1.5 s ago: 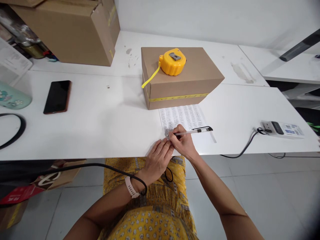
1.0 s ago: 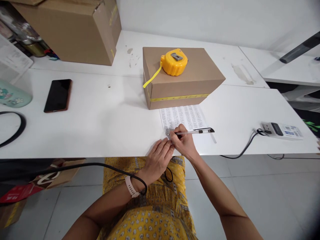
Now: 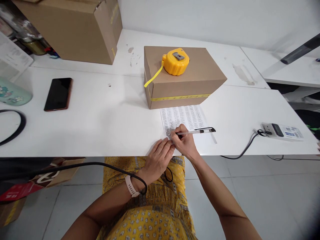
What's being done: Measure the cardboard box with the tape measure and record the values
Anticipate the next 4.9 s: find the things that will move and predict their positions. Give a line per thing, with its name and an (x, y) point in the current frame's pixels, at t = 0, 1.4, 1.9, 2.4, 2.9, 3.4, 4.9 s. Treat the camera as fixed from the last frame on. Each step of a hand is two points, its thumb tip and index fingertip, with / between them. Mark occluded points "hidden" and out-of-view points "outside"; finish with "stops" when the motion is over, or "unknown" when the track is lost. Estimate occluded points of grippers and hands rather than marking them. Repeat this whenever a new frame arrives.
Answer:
yellow tape measure: (176, 61) (176, 61) (176, 61) (176, 61) (176, 61) (176, 61) (125, 56)
clear pen with black cap: (193, 132) (195, 132) (195, 132) (194, 132) (224, 137) (242, 133) (242, 133)
left hand: (171, 154)/(174, 145) (172, 154)/(174, 145) (171, 154)/(174, 145) (172, 154)/(174, 145) (171, 155)/(174, 147) (175, 91)/(172, 66) (127, 38)/(131, 51)
right hand: (171, 133)/(177, 136) (173, 132)/(178, 135) (174, 132)/(178, 135) (174, 132)/(178, 135) (200, 122)/(201, 123) (224, 122)/(220, 114) (207, 60)/(210, 64)

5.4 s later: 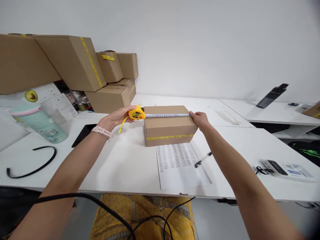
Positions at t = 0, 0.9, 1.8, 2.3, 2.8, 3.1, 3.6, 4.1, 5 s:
yellow tape measure: (137, 114) (184, 139) (147, 145) (141, 129) (169, 166) (172, 173) (170, 170) (168, 188) (167, 211)
long cardboard box with yellow tape stripe: (169, 125) (169, 125) (170, 125) (171, 123) (169, 119) (170, 119) (169, 119) (168, 133) (170, 127)
left hand: (139, 107)/(141, 111) (190, 129)/(187, 137) (154, 147)/(146, 138) (149, 129)/(142, 122) (177, 168)/(171, 158) (179, 174)/(174, 164) (176, 179)/(171, 162) (172, 204)/(170, 177) (168, 234)/(160, 179)
right hand: (189, 113)/(194, 118) (172, 99)/(167, 103) (203, 110)/(196, 114) (190, 102)/(187, 109) (185, 107)/(176, 96) (183, 107)/(173, 101) (181, 106)/(174, 100) (177, 130)/(180, 120) (185, 189)/(188, 201)

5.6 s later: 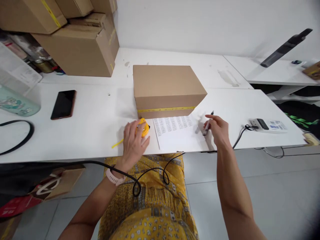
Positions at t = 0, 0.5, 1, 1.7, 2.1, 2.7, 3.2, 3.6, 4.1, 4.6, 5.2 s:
clear pen with black cap: (209, 123) (184, 135) (186, 126) stops
left hand: (148, 137)/(147, 125) (166, 153)/(169, 143) stops
right hand: (208, 121)/(204, 118) (187, 126)/(173, 129) (165, 128)/(170, 132) (165, 129)/(171, 135) (164, 130)/(170, 135) (164, 130)/(170, 134) stops

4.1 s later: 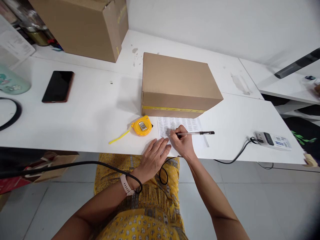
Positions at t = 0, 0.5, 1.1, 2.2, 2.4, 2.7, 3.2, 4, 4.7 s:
yellow tape measure: (142, 126) (142, 126) (142, 126) (142, 126) (142, 126) (142, 126) (145, 126) (123, 64) (122, 59)
clear pen with black cap: (193, 133) (193, 133) (193, 133) (194, 133) (194, 133) (216, 140) (224, 141) stops
left hand: (166, 153)/(169, 146) (166, 154)/(169, 146) (166, 153)/(169, 146) (166, 154)/(169, 146) (166, 154)/(169, 146) (167, 157)/(170, 149) (147, 135)/(145, 120) (130, 57)/(137, 59) (128, 47)/(133, 55)
right hand: (171, 131)/(177, 137) (171, 131)/(176, 137) (171, 131)/(176, 137) (171, 131)/(178, 136) (171, 131)/(177, 137) (200, 124)/(202, 125) (227, 130)/(223, 121) (243, 65)/(241, 75) (206, 74)/(206, 82)

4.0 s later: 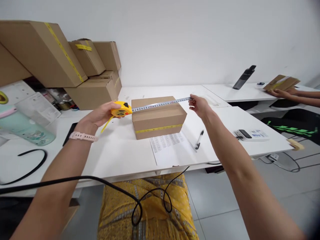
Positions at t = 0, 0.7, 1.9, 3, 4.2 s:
yellow tape measure: (121, 110) (120, 107) (129, 123) (153, 143) (170, 151)
long cardboard box with yellow tape stripe: (158, 117) (158, 117) (158, 117) (158, 117) (159, 108)
left hand: (123, 106)/(128, 106) (123, 102)/(126, 104) (134, 123)/(139, 124) (161, 140)/(155, 134) (181, 152)/(172, 145)
right hand: (189, 94)/(191, 99) (173, 103)/(176, 107) (177, 94)/(179, 101) (174, 81)/(171, 89) (172, 90)/(171, 93)

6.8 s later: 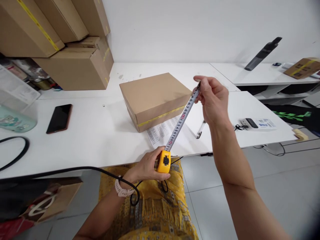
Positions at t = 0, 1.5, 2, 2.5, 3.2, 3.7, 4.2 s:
yellow tape measure: (165, 162) (143, 92) stops
clear pen with black cap: (201, 129) (207, 128) (203, 149) (177, 134) stops
left hand: (170, 178)/(168, 152) (149, 107)/(149, 87) (153, 151)/(157, 127) (151, 142)/(157, 128) (150, 141)/(155, 136) stops
right hand: (205, 78)/(191, 78) (206, 122)/(205, 120) (202, 134)/(191, 142) (155, 131)/(161, 134) stops

